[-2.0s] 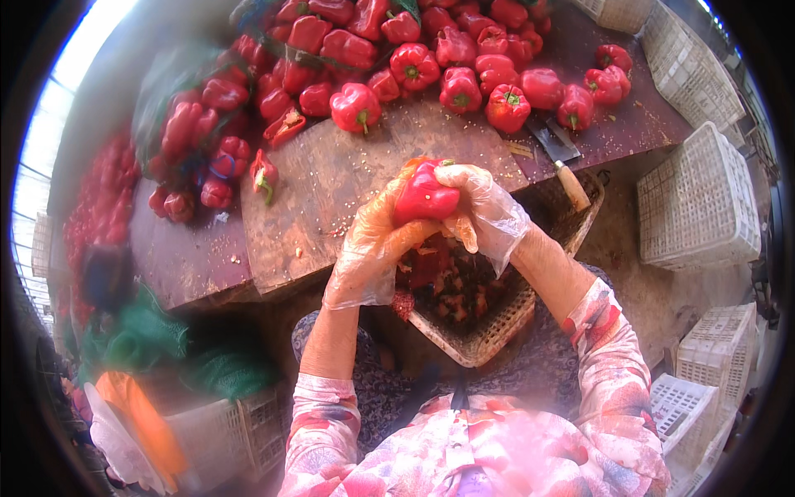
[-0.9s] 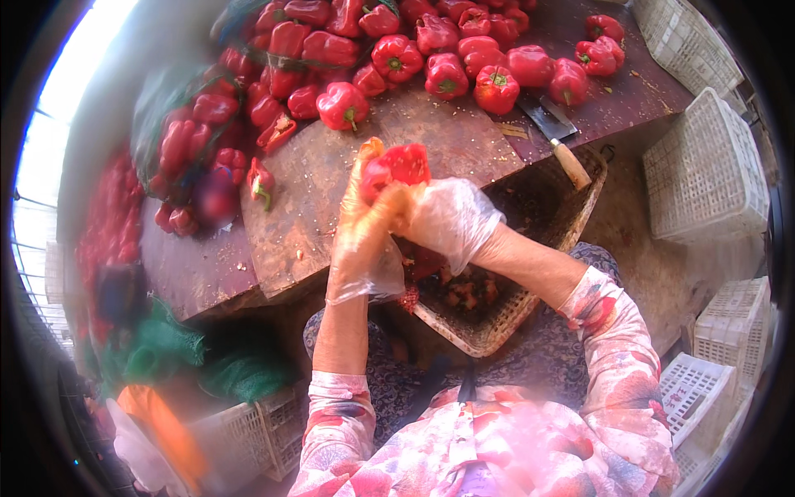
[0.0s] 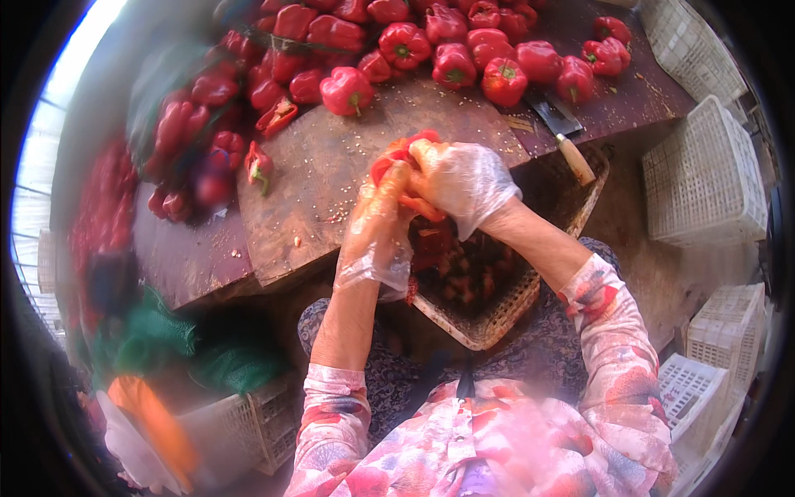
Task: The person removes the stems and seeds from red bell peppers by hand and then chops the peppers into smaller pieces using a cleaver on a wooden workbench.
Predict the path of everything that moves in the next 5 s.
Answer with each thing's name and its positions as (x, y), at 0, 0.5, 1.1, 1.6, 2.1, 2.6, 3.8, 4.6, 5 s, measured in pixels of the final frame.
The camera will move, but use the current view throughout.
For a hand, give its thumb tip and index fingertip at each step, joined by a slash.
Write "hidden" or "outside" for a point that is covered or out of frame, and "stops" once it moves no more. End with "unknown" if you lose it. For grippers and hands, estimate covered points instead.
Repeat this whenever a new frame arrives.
split red bell pepper: (407, 174) (384, 180) (428, 149) (699, 212) hidden hidden hidden hidden hidden
red bell pepper half: (258, 166) (258, 166) (258, 166) (258, 166) (258, 166) (274, 157) (297, 182) (306, 190) (350, 199)
left hand: (399, 164)/(405, 153) (348, 151)/(360, 142) (283, 160)/(311, 131) (275, 156)/(296, 131) (273, 182)/(288, 152) (257, 193)/(271, 171) (269, 198)/(266, 153) (291, 197)/(283, 176) (317, 188)/(332, 181)
right hand: (409, 181)/(420, 162) (480, 175)/(474, 158) (429, 130)/(425, 127) (700, 202)/(693, 187) (673, 237)/(678, 218) (258, 162)/(265, 164) (299, 211)/(276, 183) (320, 191)/(316, 174) (420, 123)/(426, 116)

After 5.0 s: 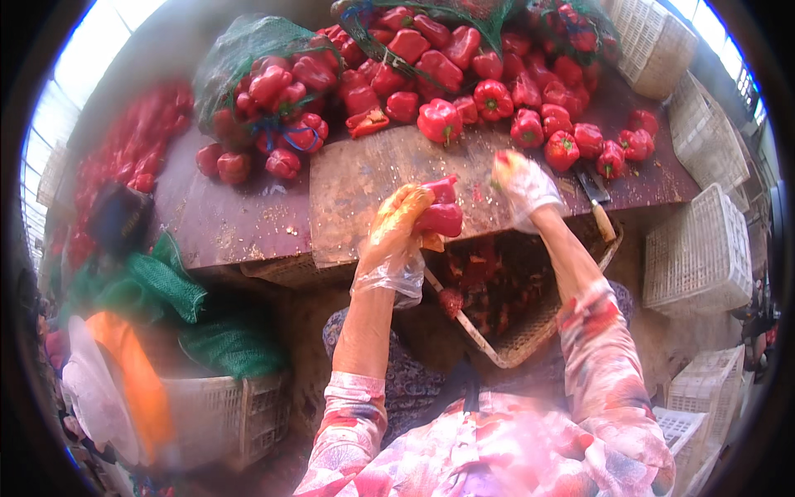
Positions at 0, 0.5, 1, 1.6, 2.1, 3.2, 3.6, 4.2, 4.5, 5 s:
red bell pepper half: (437, 209) (507, 163) (468, 187) (418, 232) (436, 220) (438, 203) (448, 177) (368, 229) (404, 234) (328, 395)
round red bell pepper: (440, 121) (440, 121) (440, 121) (424, 123) (433, 157) (403, 210) stops
left hand: (425, 188)/(433, 188) (415, 190)/(416, 174) (419, 186)/(415, 166) (368, 193)/(375, 184) (393, 176)/(398, 166) (389, 188)/(404, 190) (390, 177)/(392, 171) (341, 212)/(344, 209) (367, 238)/(370, 228) (294, 409)/(300, 403)
right hand: (494, 166)/(497, 163) (495, 140)/(476, 137) (460, 170)/(461, 170) (422, 120)/(438, 102) (435, 171)/(441, 132) (471, 276)/(470, 262) (450, 275)/(455, 261) (397, 277)/(406, 267) (423, 257)/(417, 252) (479, 229)/(474, 229)

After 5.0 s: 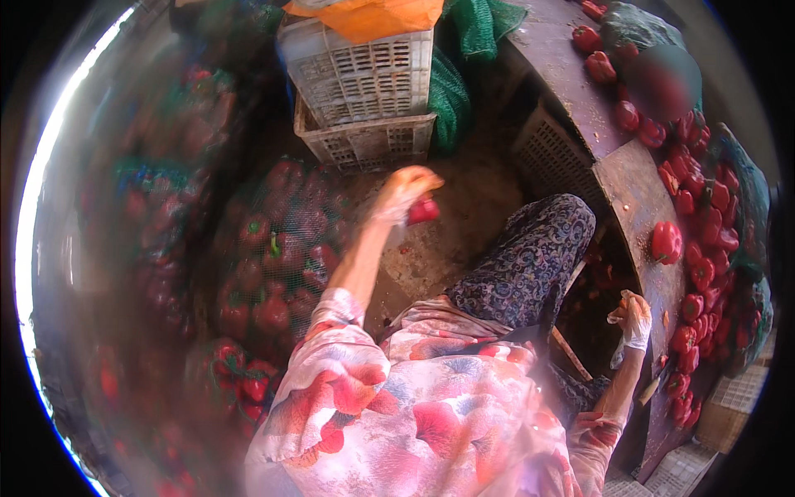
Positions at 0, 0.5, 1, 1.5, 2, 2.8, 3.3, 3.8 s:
red bell pepper half: (422, 209) (346, 205) (397, 189) (620, 182) (653, 224) (695, 276) outside hidden
left hand: (432, 179)/(438, 184) (347, 181)/(347, 185) (404, 160)/(410, 163) (643, 150)/(647, 145) (670, 213)/(672, 214) (675, 199)/(676, 207) (662, 177)/(667, 187) (669, 192)/(669, 194)
right hand: (632, 296)/(626, 292) (624, 295)/(618, 292) (679, 334)/(678, 324) (684, 369)/(686, 358) (659, 285)/(656, 279) (694, 286)/(697, 279) outside (636, 453)/(640, 452)

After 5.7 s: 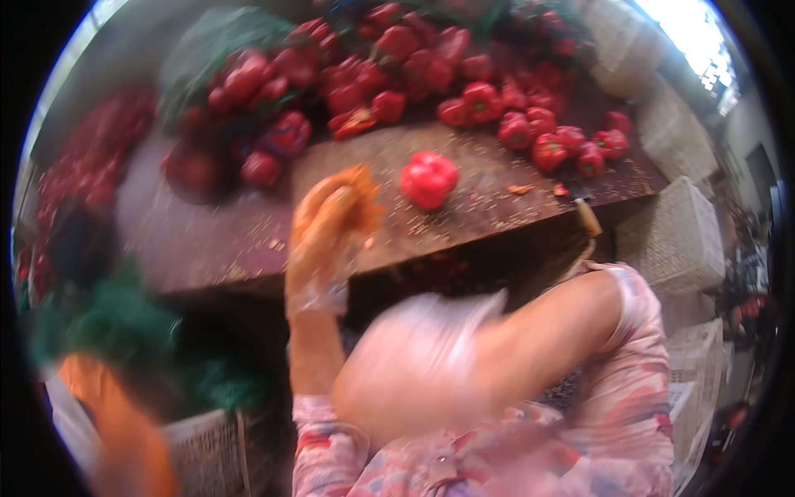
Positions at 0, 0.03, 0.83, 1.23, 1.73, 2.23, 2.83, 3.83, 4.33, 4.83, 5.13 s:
round red bell pepper: (429, 180) (429, 180) (416, 190) (396, 195) (398, 200) (419, 195) (431, 190) (383, 131) stops
dark red bell pepper: (514, 130) (514, 130) (514, 130) (514, 130) (514, 130) (514, 130) (514, 130) (516, 129) (474, 165) (463, 169) (452, 172)
cleaver with wooden handle: (579, 196) (579, 196) (579, 196) (572, 185) (559, 182) (465, 201) (433, 155) (592, 139) (542, 167) (491, 167) (489, 147)
left hand: (332, 204)/(338, 187) (329, 202)/(335, 186) (411, 221)/(378, 179) (399, 218)/(378, 181) (414, 217)/(392, 186) (405, 205)/(393, 184) (409, 217)/(409, 180) (497, 138)/(499, 119) (453, 179)/(445, 155) (442, 188)/(436, 165) (437, 181)/(437, 161)
right hand: (401, 298)/(400, 282) (405, 291)/(405, 275) (411, 190)/(418, 169) (579, 203)/(581, 192) (575, 207)/(568, 193) (503, 237)/(496, 197) (456, 199)/(443, 182) (573, 167)/(565, 171) (519, 202)/(508, 201) (477, 195)/(477, 194) (480, 184)/(473, 168)

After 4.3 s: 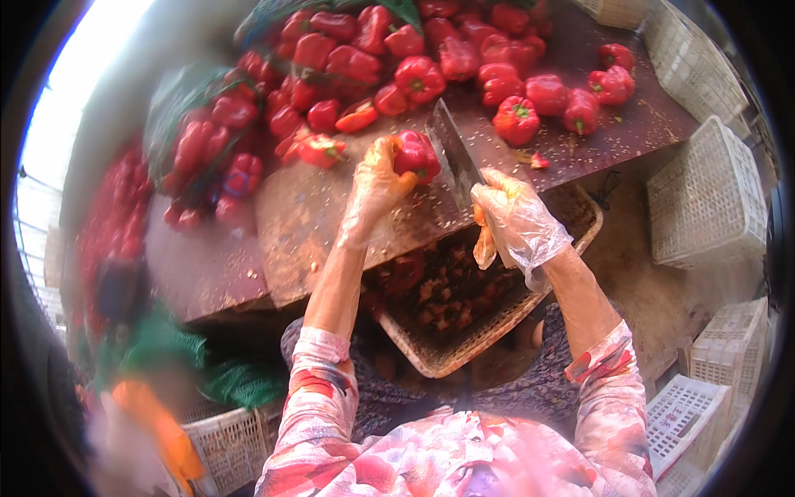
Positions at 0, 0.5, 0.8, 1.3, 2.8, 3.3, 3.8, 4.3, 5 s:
dark red bell pepper: (416, 157) (399, 165) (397, 169) (376, 148) stops
orange-red bell pepper: (515, 121) (515, 121) (515, 121) (519, 119) (454, 186) (451, 187) (458, 189) (417, 181) (435, 134)
cleaver with wooden handle: (456, 155) (391, 170) (371, 153) (586, 98) (502, 198) (493, 199) (488, 191) (534, 187) (559, 173)
left hand: (411, 171)/(398, 147) (387, 190)/(377, 165) (388, 180)/(381, 159) (508, 135)/(500, 90) (452, 209)/(439, 154) (464, 207)/(452, 168) (475, 210)/(460, 181) (428, 207)/(401, 155) (414, 83)/(405, 57)
right hand: (472, 192)/(465, 191) (421, 193)/(427, 189) (414, 182)/(414, 161) (588, 128)/(580, 136) (517, 241)/(508, 221) (498, 267)/(503, 229) (486, 246)/(490, 239) (534, 220)/(538, 227) (573, 223)/(574, 213)

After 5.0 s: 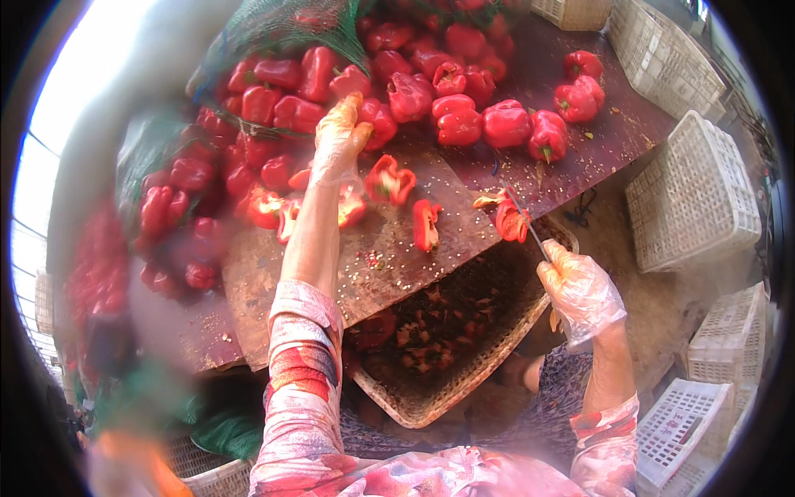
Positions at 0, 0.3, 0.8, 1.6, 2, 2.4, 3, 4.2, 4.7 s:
large red bell pepper: (373, 123) (379, 128) (389, 127) (338, 266) (333, 274) (342, 271) (322, 234) (283, 269) (292, 270)
cleaver with wooden handle: (524, 217) (492, 258) (502, 219) (388, 229) (357, 278) (350, 259) (336, 211) (383, 228) (309, 270)
left hand: (368, 128)/(357, 99) (380, 120)/(371, 102) (395, 142)/(377, 98) (352, 284)/(302, 230) (354, 291)/(302, 245) (362, 289)/(311, 246) (321, 239)/(305, 215) (290, 274)/(253, 239) (305, 276)/(285, 252)
right hand: (544, 267)/(545, 253) (551, 302)/(532, 283) (530, 267)/(520, 251) (427, 298)/(415, 247) (409, 336)/(396, 303) (386, 292)/(396, 291) (381, 240)/(390, 236) (420, 258)/(421, 262) (343, 290)/(352, 297)

